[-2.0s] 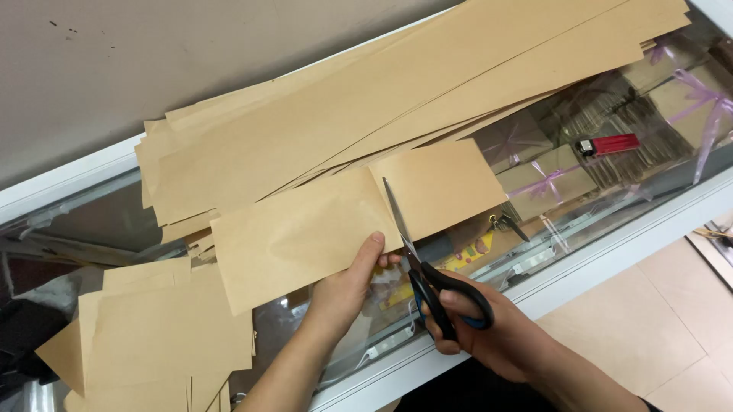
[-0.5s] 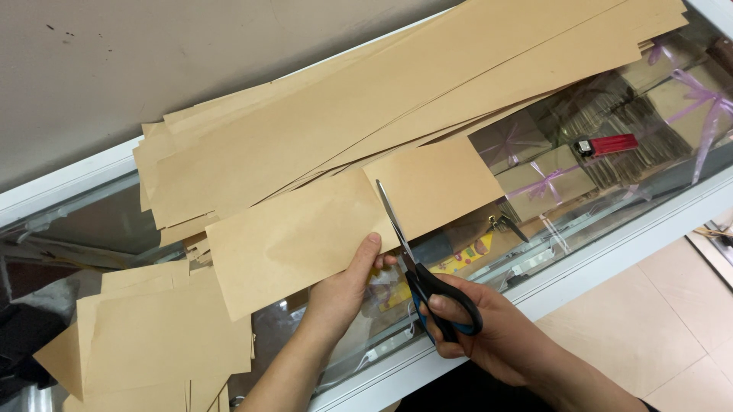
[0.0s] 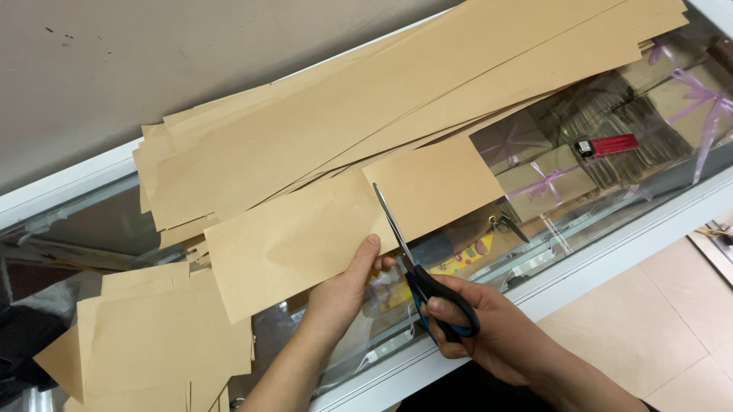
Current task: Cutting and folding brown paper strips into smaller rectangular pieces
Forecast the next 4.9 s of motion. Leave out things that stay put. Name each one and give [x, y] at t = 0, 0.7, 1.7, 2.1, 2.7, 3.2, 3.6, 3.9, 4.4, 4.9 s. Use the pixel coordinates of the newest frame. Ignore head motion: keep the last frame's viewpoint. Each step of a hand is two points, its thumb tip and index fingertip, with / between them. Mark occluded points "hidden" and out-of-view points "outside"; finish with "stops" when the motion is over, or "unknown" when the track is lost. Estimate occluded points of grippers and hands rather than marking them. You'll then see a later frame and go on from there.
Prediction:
black and blue scissors: [415, 272] [415, 273] [421, 266] [423, 264] [537, 190] [570, 172] [575, 177] stops
brown paper rectangle: [300, 245] [300, 245] [307, 240] [309, 238] [321, 235] [340, 225] [344, 229] [345, 227] [344, 229] [399, 164]
second brown paper rectangle: [436, 185] [438, 186] [454, 193] [459, 195] [458, 195] [458, 195] [452, 190] [447, 182] [374, 183] [284, 263]
left hand: [368, 236]/[387, 272] [369, 235]/[387, 275] [380, 243]/[396, 265] [383, 246]/[396, 265] [388, 252]/[392, 268] [392, 267]/[391, 272] [397, 269]/[390, 267] [398, 267]/[390, 275] [395, 266]/[391, 272] [398, 267]/[383, 251]
right hand: [434, 302]/[412, 295] [431, 302]/[410, 293] [437, 295]/[426, 301] [442, 290]/[428, 298] [537, 234]/[553, 180] [566, 204]/[583, 180] [468, 209]/[514, 173] [499, 202]/[501, 206] [441, 264]/[432, 242] [467, 221]/[472, 206]

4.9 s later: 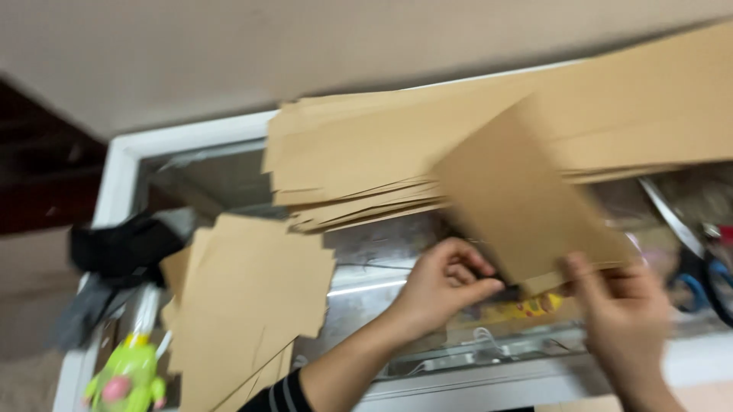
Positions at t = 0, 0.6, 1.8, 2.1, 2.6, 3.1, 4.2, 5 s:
black and blue scissors: [696, 254] hidden [683, 262] [696, 267] outside outside outside outside
red lighter: [722, 233] [722, 233] [722, 233] [722, 233] outside outside stops
brown paper rectangle: [525, 192] [253, 236] [266, 266] hidden hidden hidden hidden hidden
second brown paper rectangle: [395, 251] [261, 316] hidden hidden hidden hidden hidden hidden
long brown paper strip: [596, 114] [596, 114] [596, 114] [596, 114] [606, 126] [613, 134] [613, 133] [604, 128]
left hand: [491, 289]/[478, 270] [458, 266]/[449, 277] [389, 208]/[384, 184] [350, 181]/[319, 165] unknown
right hand: [575, 267]/[583, 254] [346, 259]/[354, 284] [652, 309]/[660, 283] [656, 303]/[670, 280] outside outside [614, 146]/[613, 137] [597, 148]/[603, 145]

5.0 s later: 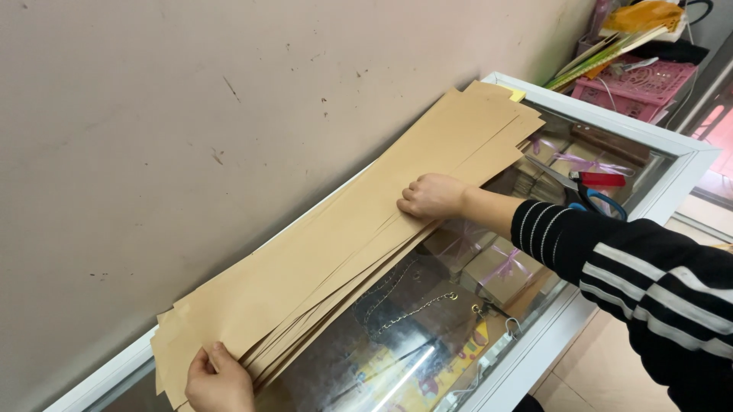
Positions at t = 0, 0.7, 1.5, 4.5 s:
long brown paper strip: [353, 229] [361, 233] [358, 236] [441, 300]
left hand: [215, 348]/[213, 354] [268, 325]/[242, 313] [287, 328]/[270, 308] unknown
right hand: [411, 205]/[413, 201] [399, 215]/[395, 215] [354, 249]/[348, 237] [499, 296]/[516, 254]

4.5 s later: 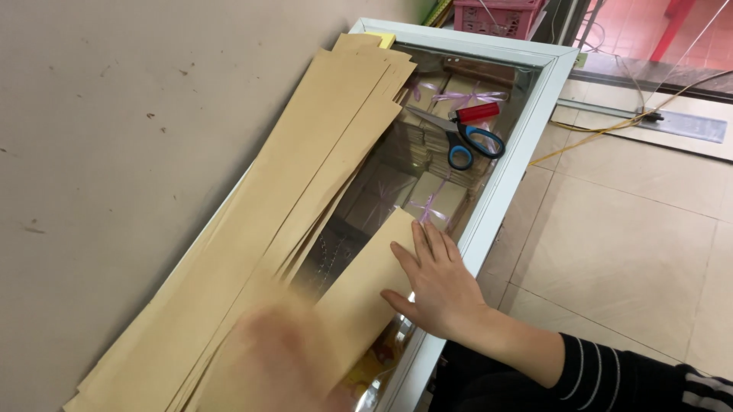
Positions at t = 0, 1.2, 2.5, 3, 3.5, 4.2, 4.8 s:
long brown paper strip: [349, 300] [310, 335] stops
right hand: [389, 297]/[400, 244] [435, 247]/[429, 218] [437, 245]/[427, 218] [435, 247]/[425, 220] [431, 253]/[423, 219] [426, 260]/[418, 223] [423, 258]/[416, 225]

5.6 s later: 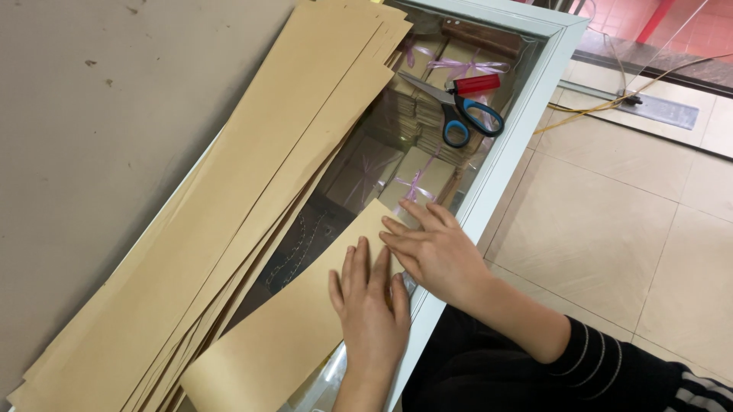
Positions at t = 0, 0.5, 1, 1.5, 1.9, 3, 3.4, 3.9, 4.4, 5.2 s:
red lighter: [474, 84] [474, 84] [474, 84] [474, 84] [474, 84] [472, 89] [480, 77] [329, 313] [294, 355] [272, 327]
long brown paper strip: [294, 324] [327, 278] [311, 313] [311, 316] [351, 256] [381, 232] [368, 242] [353, 241] [341, 253] [338, 258]
left hand: [399, 281]/[384, 250] [356, 300]/[318, 271] [287, 367]/[234, 349] [252, 394]/[207, 384] [312, 336]/[254, 331] [354, 342]/[291, 310] [352, 337]/[294, 309] [356, 338]/[291, 307] [349, 339]/[285, 310] [354, 336]/[258, 317]
right hand: [394, 255]/[386, 238] [392, 260]/[387, 245] [390, 259]/[385, 247] [389, 259]/[384, 248] [372, 291]/[363, 267] [486, 97]/[485, 76] [494, 87]/[500, 73] [350, 309]/[333, 297] [320, 345]/[304, 349] [296, 323]/[291, 321]

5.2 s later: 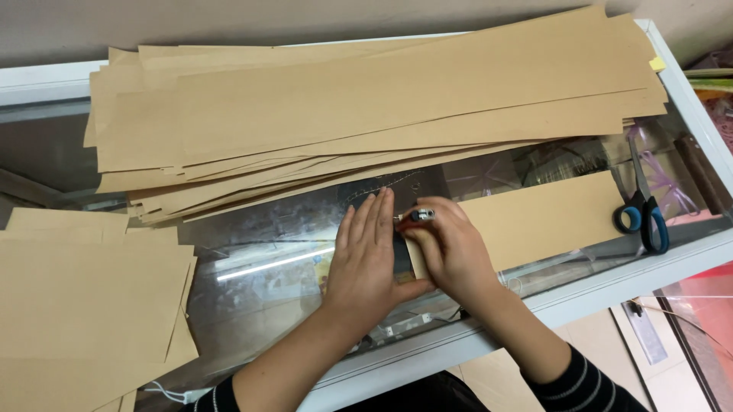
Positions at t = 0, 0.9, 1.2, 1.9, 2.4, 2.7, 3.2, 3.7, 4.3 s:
red lighter: [415, 217] [424, 232] [420, 230] [420, 223] [431, 269] [432, 264] [423, 249] [432, 230] [496, 297]
left hand: [437, 287]/[386, 196] [436, 305]/[402, 214] [438, 303]/[396, 209] [437, 307]/[396, 208] [432, 302]/[392, 205] [437, 308]/[394, 206] [436, 304]/[389, 202] [439, 307]/[393, 204] [436, 319]/[398, 203]
right hand: [415, 233]/[410, 226] [420, 247]/[414, 241] [415, 245]/[411, 240] [416, 239]/[412, 231] [426, 282]/[419, 269] [426, 277]/[421, 268] [420, 261]/[414, 254] [423, 245]/[419, 240] [484, 305]/[480, 292]

